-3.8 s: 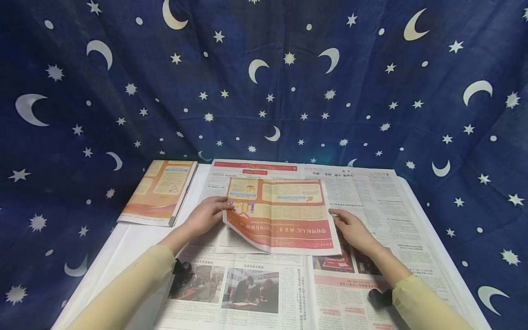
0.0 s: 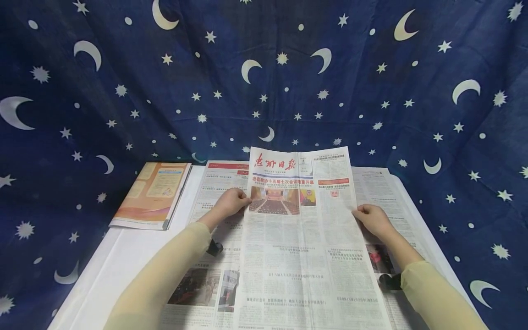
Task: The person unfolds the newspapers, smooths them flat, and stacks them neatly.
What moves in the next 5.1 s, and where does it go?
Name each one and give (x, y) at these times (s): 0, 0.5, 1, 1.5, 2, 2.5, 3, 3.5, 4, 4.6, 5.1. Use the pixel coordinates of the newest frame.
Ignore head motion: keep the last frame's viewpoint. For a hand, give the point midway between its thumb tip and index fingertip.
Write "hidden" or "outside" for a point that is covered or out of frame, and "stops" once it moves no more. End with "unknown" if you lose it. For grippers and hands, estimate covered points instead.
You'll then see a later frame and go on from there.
newspaper with orange advert page: (304, 234) (305, 239) (305, 241) (305, 243) stops
left hand: (249, 205) (250, 206) (251, 202) (301, 229) (307, 242) unknown

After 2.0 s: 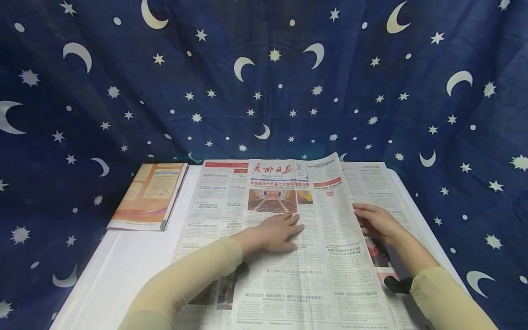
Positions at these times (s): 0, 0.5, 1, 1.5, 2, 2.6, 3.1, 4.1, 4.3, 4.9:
right hand: (355, 209) (350, 211) (347, 211) (345, 212) (345, 213) (345, 213) (342, 212) (327, 210) (330, 209) (359, 210)

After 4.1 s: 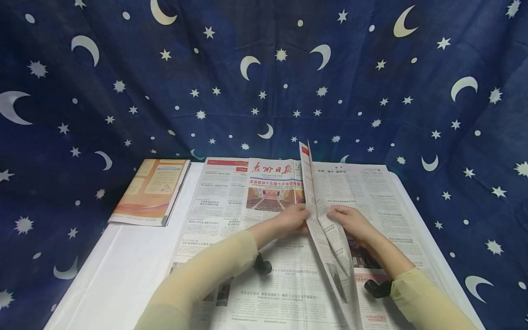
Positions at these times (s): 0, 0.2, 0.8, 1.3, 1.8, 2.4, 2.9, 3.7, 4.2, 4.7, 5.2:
left hand: (316, 213) (311, 209) (265, 185) (217, 185) (190, 193) (189, 214) (188, 218) (188, 217) (188, 217) (178, 209) (160, 205)
right hand: (328, 211) (332, 210) (361, 211) (389, 214) (414, 218) (415, 227) (415, 231) unknown

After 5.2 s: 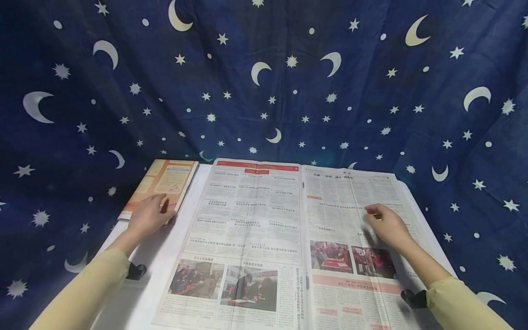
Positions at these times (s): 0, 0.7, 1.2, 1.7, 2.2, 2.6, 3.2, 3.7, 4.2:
newspaper with orange advert page: (163, 185) (163, 185) (164, 192) (167, 190) (183, 179) (216, 179) (265, 192) (295, 209) (299, 216)
left hand: (168, 204) (131, 203) (126, 210) (131, 203) (150, 192) (182, 193) (238, 208) (271, 228) (276, 233)
right hand: (368, 212) (265, 217) (219, 223) (205, 223) (210, 210) (236, 197) (293, 205) (324, 223) (329, 229)

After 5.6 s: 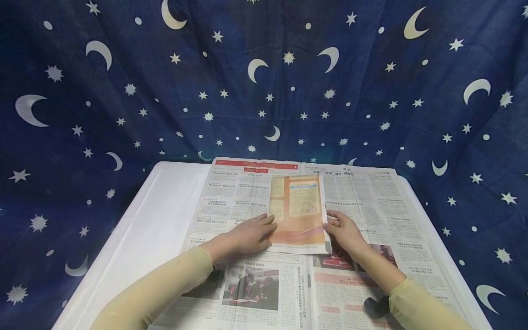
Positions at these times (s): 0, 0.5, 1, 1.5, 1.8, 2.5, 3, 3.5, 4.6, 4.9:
newspaper with orange advert page: (298, 213) (290, 204) (271, 202) (266, 207) (266, 210) (267, 210) (271, 213) (282, 228) (286, 234) (285, 232)
left hand: (276, 235) (281, 210) (256, 194) (226, 202) (216, 207) (218, 219) (221, 225) (226, 245) (226, 232) (229, 223)
right hand: (328, 219) (306, 205) (269, 201) (278, 212) (313, 206) (330, 212) (329, 218) (343, 233) (349, 231) (348, 226)

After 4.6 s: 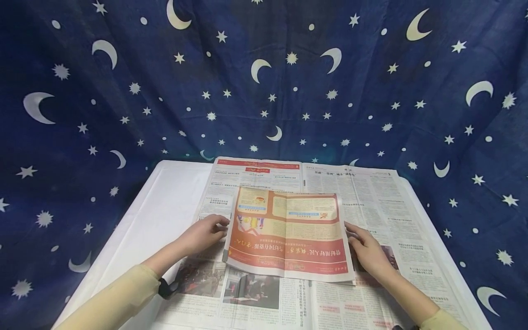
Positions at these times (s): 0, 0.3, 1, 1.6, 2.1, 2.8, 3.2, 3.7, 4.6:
newspaper with orange advert page: (287, 234) (287, 232) (287, 230) (288, 220) (288, 209) (289, 204) (292, 212) (295, 226) (294, 239)
left hand: (228, 231) (230, 222) (229, 219) (240, 195) (240, 180) (238, 181) (239, 189) (240, 200) (240, 207)
right hand: (351, 231) (349, 226) (343, 224) (345, 200) (339, 185) (341, 185) (345, 189) (349, 200) (347, 210)

